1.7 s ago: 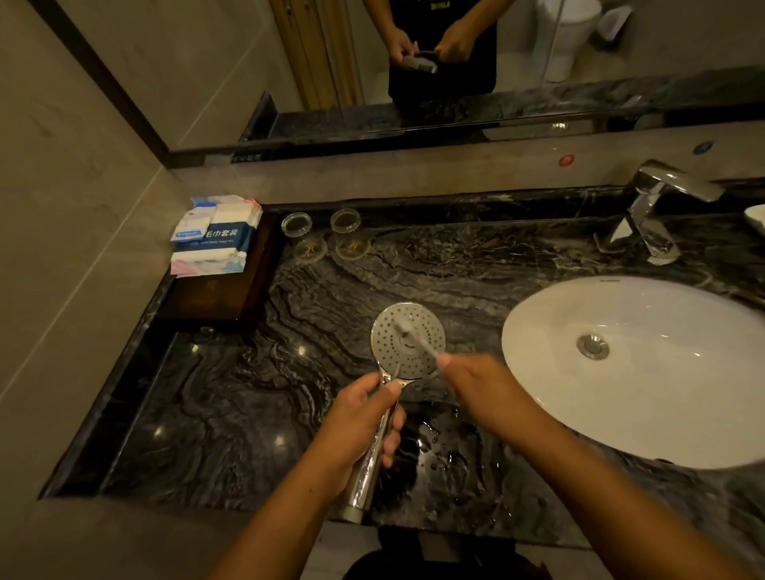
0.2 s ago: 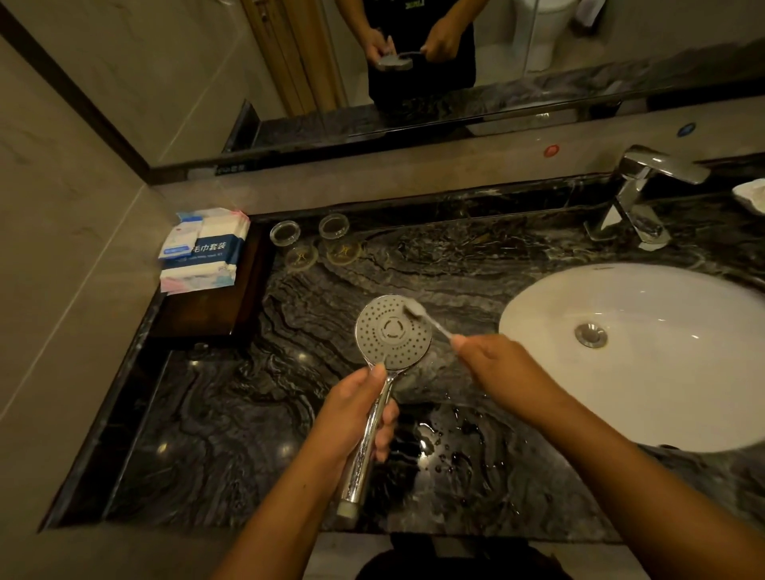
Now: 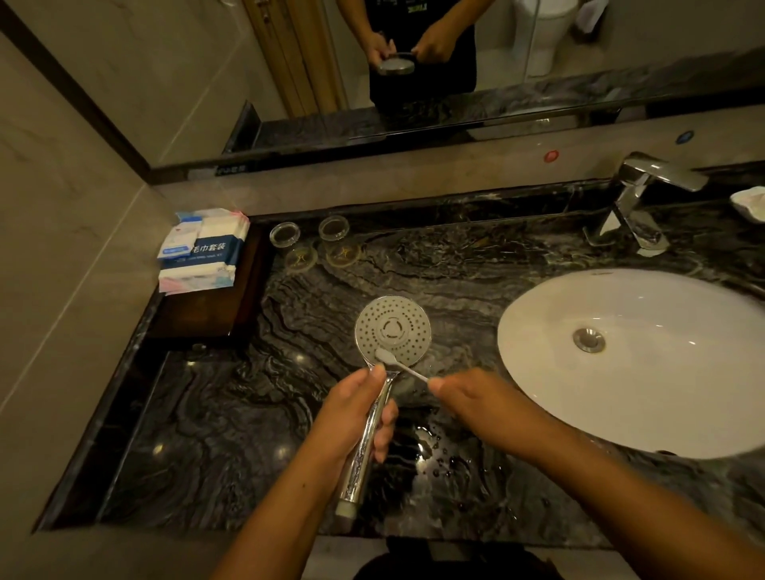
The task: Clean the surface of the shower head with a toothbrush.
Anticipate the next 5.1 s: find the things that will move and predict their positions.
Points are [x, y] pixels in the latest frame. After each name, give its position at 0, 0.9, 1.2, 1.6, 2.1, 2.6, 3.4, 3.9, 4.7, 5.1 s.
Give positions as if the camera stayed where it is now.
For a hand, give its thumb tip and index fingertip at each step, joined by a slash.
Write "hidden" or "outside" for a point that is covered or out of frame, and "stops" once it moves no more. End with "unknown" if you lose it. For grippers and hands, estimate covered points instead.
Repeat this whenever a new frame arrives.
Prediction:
chrome handheld shower head: [386, 370] [386, 358] [388, 356] [391, 358] [381, 363] [383, 366] [382, 379] [388, 384] stops
slim gray toothbrush: [423, 379] [450, 328] [461, 325] [450, 336] [431, 374] [450, 331] [415, 389] [440, 338] [414, 375] [424, 345]
left hand: [388, 365]/[396, 382] [385, 353]/[398, 372] [386, 350]/[397, 370] [387, 351]/[397, 376] [379, 356]/[396, 375] [378, 360]/[387, 384] [382, 374]/[391, 393] [390, 379]/[401, 393] [396, 379]/[404, 396] [390, 382]/[397, 399]
right hand: [429, 382]/[456, 419] [455, 326]/[472, 366] [462, 325]/[479, 365] [456, 336]/[477, 378] [439, 376]/[464, 416] [455, 333]/[472, 375] [422, 392]/[453, 431] [440, 339]/[456, 381] [421, 372]/[446, 412] [426, 341]/[440, 382]

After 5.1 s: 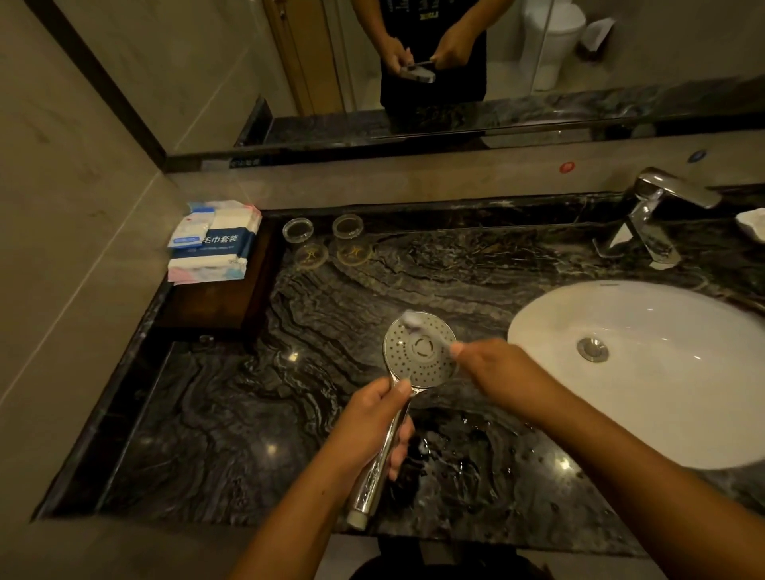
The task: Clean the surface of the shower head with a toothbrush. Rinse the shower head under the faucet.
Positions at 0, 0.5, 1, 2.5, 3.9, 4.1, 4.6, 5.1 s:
chrome handheld shower head: [406, 386] [399, 381] [403, 376] [379, 375] [347, 405] [365, 394] [484, 373] [679, 358]
slim gray toothbrush: [446, 344] [430, 385] [461, 335] [444, 343] [419, 382] stops
left hand: [411, 379]/[416, 397] [402, 376]/[411, 390] [405, 372]/[413, 390] [380, 372]/[386, 388] [346, 400]/[356, 415] [362, 392]/[378, 409] [482, 426]/[479, 405] [723, 407]/[692, 378]
right hand: [448, 341]/[461, 382] [437, 386]/[464, 423] [463, 339]/[479, 381] [447, 342]/[460, 379] [416, 382]/[422, 387] [405, 363]/[400, 375] [497, 361]/[492, 343] [685, 339]/[664, 323]

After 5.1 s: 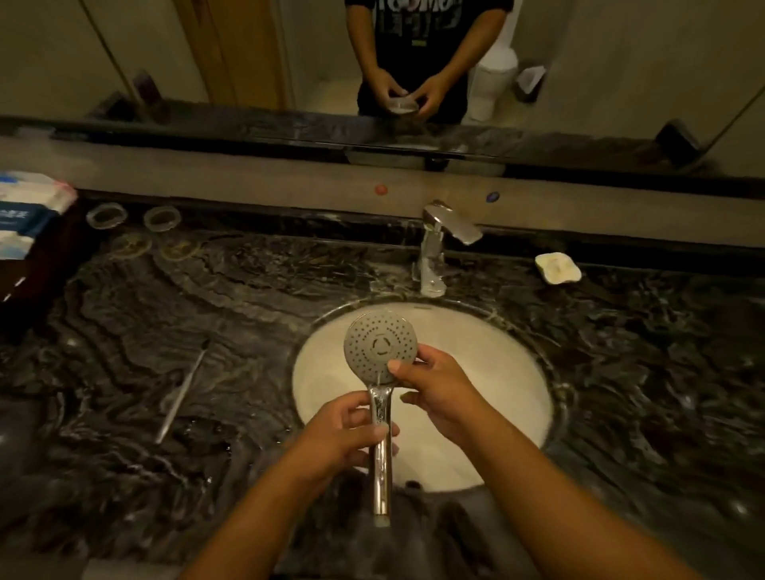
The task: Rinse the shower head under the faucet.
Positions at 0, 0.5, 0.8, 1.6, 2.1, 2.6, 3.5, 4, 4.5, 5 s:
chrome handheld shower head: [380, 383] [406, 369] [410, 365] [425, 348] [421, 344] [419, 346] [421, 342] stops
chrome faucet lever: [453, 222] [453, 222] [437, 213] [440, 214] [444, 212] hidden hidden hidden hidden hidden
left hand: [390, 433]/[389, 404] [422, 408]/[412, 386] [427, 400]/[415, 383] [437, 377]/[433, 364] [427, 368]/[428, 351] [422, 373]/[424, 353] [421, 366]/[427, 343] [420, 364]/[422, 341] [423, 358]/[430, 353] [411, 339]/[430, 350]
right hand: [390, 365]/[387, 348] [461, 276]/[459, 270] [428, 216]/[436, 187] [417, 210]/[424, 207] [438, 329]/[433, 338] [424, 340]/[422, 328] [424, 342]/[424, 323] [427, 341]/[423, 325] stops

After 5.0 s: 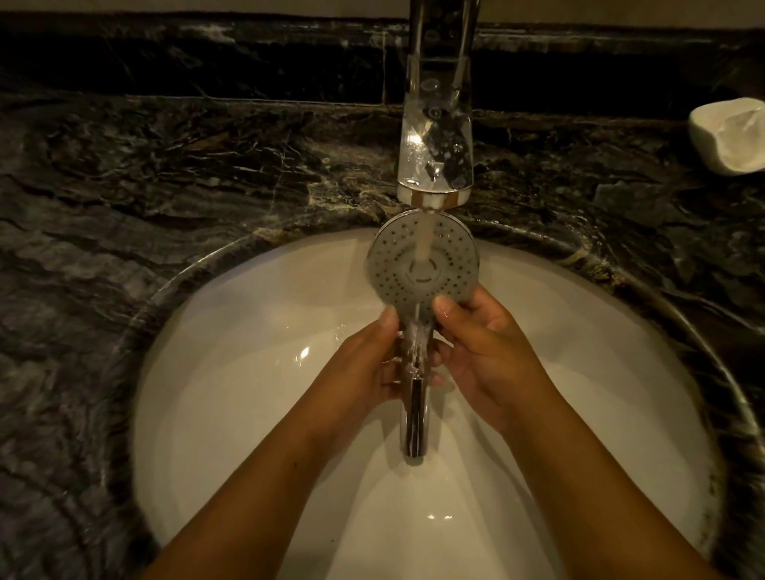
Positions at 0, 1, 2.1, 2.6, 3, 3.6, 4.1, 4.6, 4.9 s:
chrome handheld shower head: [420, 306] [415, 329] [413, 328] [413, 319] [405, 317] [415, 322] stops
left hand: [393, 308]/[438, 326] [424, 333]/[431, 363] [423, 342]/[436, 326] [420, 336]/[423, 314] [411, 329]/[415, 308] [423, 333]/[433, 339] [426, 339]/[431, 328] [414, 332]/[417, 310] [420, 337]/[428, 331]
right hand: [433, 301]/[422, 277] [425, 306]/[413, 293] [422, 309]/[422, 274] [430, 307]/[424, 265] [416, 315]/[431, 268] [425, 301]/[421, 287] [420, 307]/[433, 278] [423, 307]/[432, 264] [429, 308]/[443, 268]

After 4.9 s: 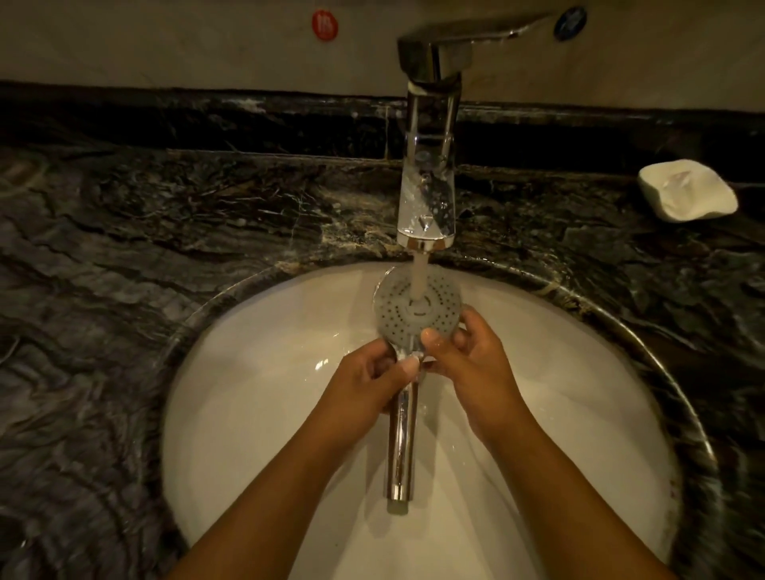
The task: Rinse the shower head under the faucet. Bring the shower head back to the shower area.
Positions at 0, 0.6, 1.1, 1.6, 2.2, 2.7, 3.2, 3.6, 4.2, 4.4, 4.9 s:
chrome handheld shower head: [410, 347] [420, 338] [415, 346] [307, 297] hidden hidden hidden hidden hidden hidden hidden
chrome faucet lever: [466, 39] [466, 39] [484, 44] outside outside hidden hidden hidden hidden hidden hidden
left hand: [417, 357]/[424, 352] [432, 351]/[436, 345] [424, 362]/[429, 351] [322, 318]/[329, 303] unknown
right hand: [425, 332]/[437, 297] [534, 110]/[491, 156] [525, 90]/[512, 133] [427, 260]/[419, 280] unknown

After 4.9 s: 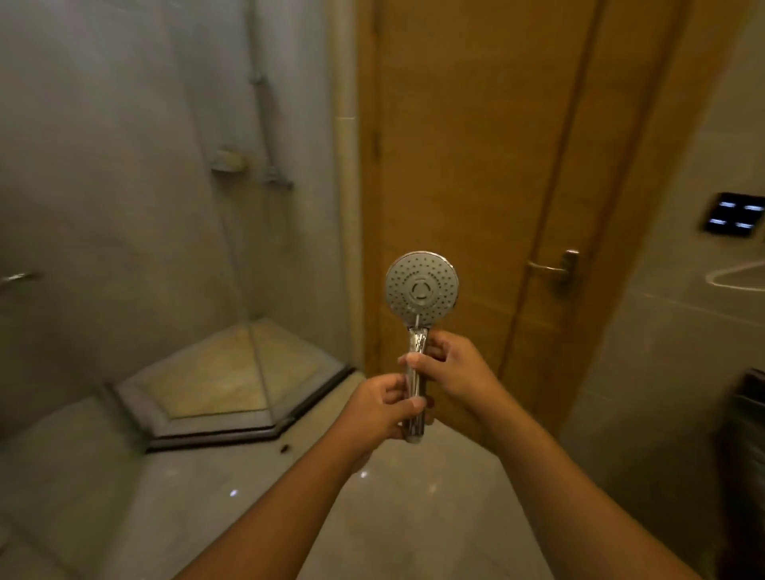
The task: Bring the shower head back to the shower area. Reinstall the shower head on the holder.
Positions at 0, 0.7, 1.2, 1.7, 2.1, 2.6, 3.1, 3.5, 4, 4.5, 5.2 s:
chrome handheld shower head: [418, 325] [79, 292] [134, 231] [140, 214] [149, 192] [181, 182] [205, 169] [233, 155] [262, 134] [270, 115] [279, 100]
left hand: [422, 402]/[424, 388] [96, 351]/[106, 336] [143, 266]/[147, 261] [145, 240]/[149, 236] [149, 212]/[155, 211] [180, 199]/[184, 199] [200, 182]/[206, 185] [225, 175]/[231, 173] [256, 155]/[262, 151] [262, 141]/[266, 142] [272, 99]/[276, 95]
right hand: [410, 357]/[412, 351] [76, 316]/[76, 310] [133, 246]/[134, 245] [141, 226]/[139, 225] [149, 202]/[149, 203] [179, 191]/[178, 189] [203, 177]/[202, 176] [223, 160]/[227, 165] [256, 145]/[255, 149] [265, 127]/[267, 129] [275, 113]/[277, 114]

